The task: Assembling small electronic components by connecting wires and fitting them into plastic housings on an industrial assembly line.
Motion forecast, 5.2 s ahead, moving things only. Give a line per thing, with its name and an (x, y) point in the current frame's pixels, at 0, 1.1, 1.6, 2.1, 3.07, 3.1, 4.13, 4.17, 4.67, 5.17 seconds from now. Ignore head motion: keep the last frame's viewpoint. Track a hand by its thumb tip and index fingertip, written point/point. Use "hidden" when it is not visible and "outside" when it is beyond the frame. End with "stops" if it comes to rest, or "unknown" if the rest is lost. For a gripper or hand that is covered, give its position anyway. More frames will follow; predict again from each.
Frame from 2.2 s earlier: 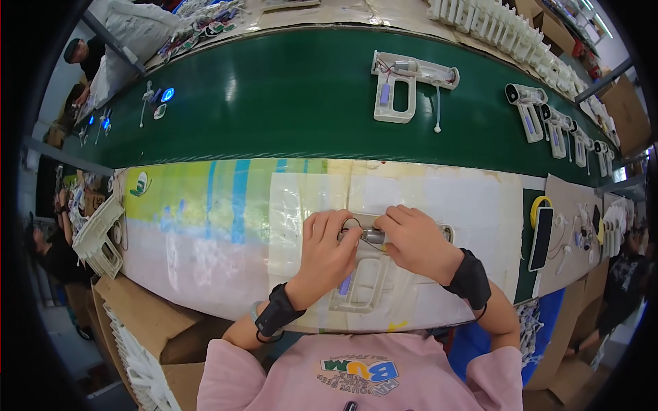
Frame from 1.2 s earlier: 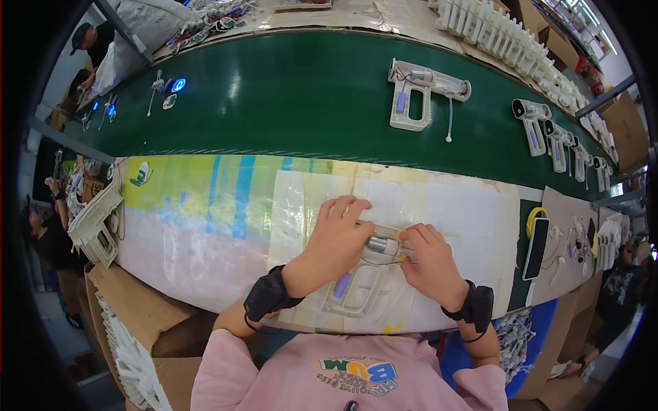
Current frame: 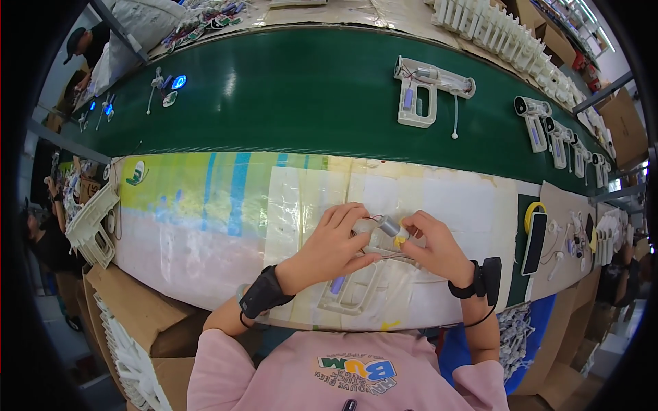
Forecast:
white plastic toy gun housing: (368, 265) (382, 257) (382, 255) (381, 255) (379, 252) (378, 252) (378, 253) (379, 252) (379, 263) (379, 263)
silver motor and pump assembly with wires: (392, 228) (380, 241) (378, 240) (377, 238) (377, 236) (377, 235) (373, 237) stops
left hand: (374, 255)/(357, 247) (367, 251)/(354, 246) (364, 251)/(350, 249) (357, 256)/(352, 249) (353, 248)/(350, 223) (348, 246)/(344, 223) (337, 239)/(337, 232) (338, 239)/(338, 231) (283, 197)/(274, 183) (282, 177)/(265, 155)
right hand: (403, 245)/(404, 229) (420, 275)/(424, 264) (417, 266)/(419, 256) (421, 269)/(421, 253) (375, 287)/(389, 277) (377, 287)/(392, 278) (420, 279)/(428, 276) (429, 272)/(437, 270) (486, 206)/(491, 198) (478, 158)/(488, 145)

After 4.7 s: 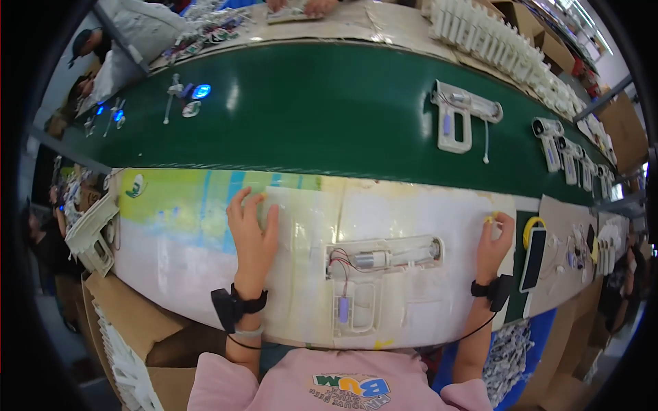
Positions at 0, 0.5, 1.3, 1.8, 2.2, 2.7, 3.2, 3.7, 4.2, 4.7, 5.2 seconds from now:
left hand: (279, 217)/(270, 203) (278, 197)/(261, 175) (479, 271)/(480, 222) (478, 297)/(477, 262) (519, 240)/(498, 188) (442, 28)/(425, 19) (470, 38)/(450, 24) (470, 79)/(470, 63) (345, 86)/(352, 92) (329, 99)/(342, 109) (324, 102)/(336, 116)
right hand: (484, 224)/(490, 216) (478, 176)/(487, 163) (424, 127)/(429, 117) (410, 133)/(414, 109) (425, 215)/(433, 203) (411, 294)/(442, 274) (413, 284)/(425, 276) (381, 299)/(391, 290) (379, 316)/(383, 304) (389, 294)/(392, 281) (398, 297)/(408, 279)

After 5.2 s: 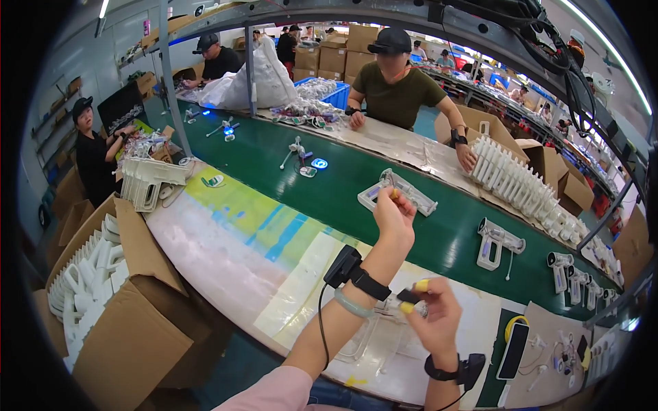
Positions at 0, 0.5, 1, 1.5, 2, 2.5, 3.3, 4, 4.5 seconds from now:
left hand: (389, 186)/(394, 195) (402, 195)/(407, 203) (393, 200)/(400, 209) (377, 203)/(385, 210) (388, 199)/(395, 208) (411, 196)/(408, 203) (484, 282)/(487, 273) (480, 302)/(489, 292) (461, 305)/(477, 302)
right hand: (400, 308)/(411, 290) (395, 304)/(394, 291) (387, 301)/(389, 289) (365, 299)/(376, 285) (374, 294)/(380, 280) (365, 291)/(379, 274) (512, 199)/(503, 206) (514, 203)/(508, 207) (481, 210)/(477, 218)

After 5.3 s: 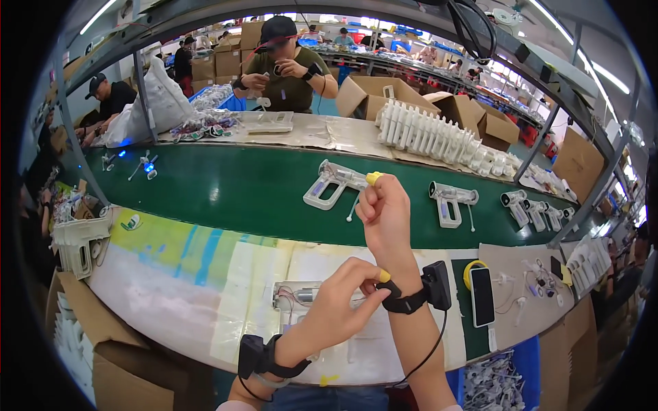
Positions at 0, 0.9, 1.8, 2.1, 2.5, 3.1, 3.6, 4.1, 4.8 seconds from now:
left hand: (384, 296)/(382, 275) (373, 303)/(377, 291) (382, 319)/(384, 287) (379, 312)/(380, 285) (375, 308)/(369, 285) (371, 310)/(366, 290) (373, 303)/(364, 284) (381, 300)/(369, 280) (375, 305)/(356, 290)
right hand: (378, 175)/(374, 183) (364, 182)/(364, 190) (346, 189)/(348, 194) (334, 194)/(339, 198) (332, 208)/(338, 211) (324, 213)/(330, 216) (331, 215)/(340, 214) (333, 208)/(338, 213) (345, 202)/(352, 206)

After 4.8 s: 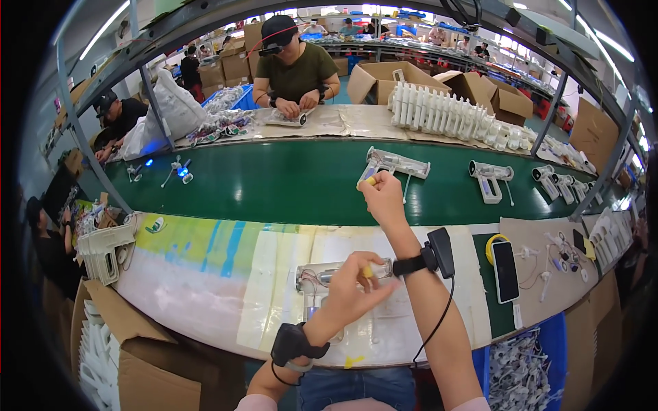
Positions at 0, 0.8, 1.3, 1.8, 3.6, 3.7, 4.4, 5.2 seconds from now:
left hand: (393, 283)/(372, 268) (402, 298)/(392, 276) (397, 308)/(382, 288) (409, 316)/(403, 295) (299, 203)/(296, 206) (308, 207)/(303, 207) (277, 232)/(273, 221) (251, 251)/(238, 237)
right hand: (358, 185)/(366, 188) (352, 191)/(356, 193) (353, 188)/(358, 187) (358, 204)/(362, 204) (298, 329)/(290, 305) (303, 327)/(294, 304) (398, 253)/(399, 227) (429, 248)/(433, 233)

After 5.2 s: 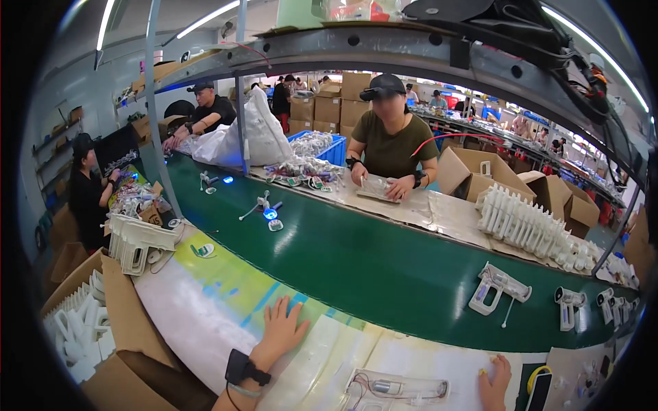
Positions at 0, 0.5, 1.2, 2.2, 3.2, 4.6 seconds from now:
white plastic toy gun housing: (389, 399) (389, 399) (389, 399) (389, 399) (389, 399) (389, 385)
silver motor and pump assembly with wires: (389, 387) (389, 387) (389, 387) (389, 387) (389, 387) (390, 372)
right hand: (486, 369)/(495, 356) (488, 376)/(494, 362) (488, 378)/(495, 364) (489, 377)/(495, 365) (486, 372)/(491, 360) (471, 379)/(482, 366)

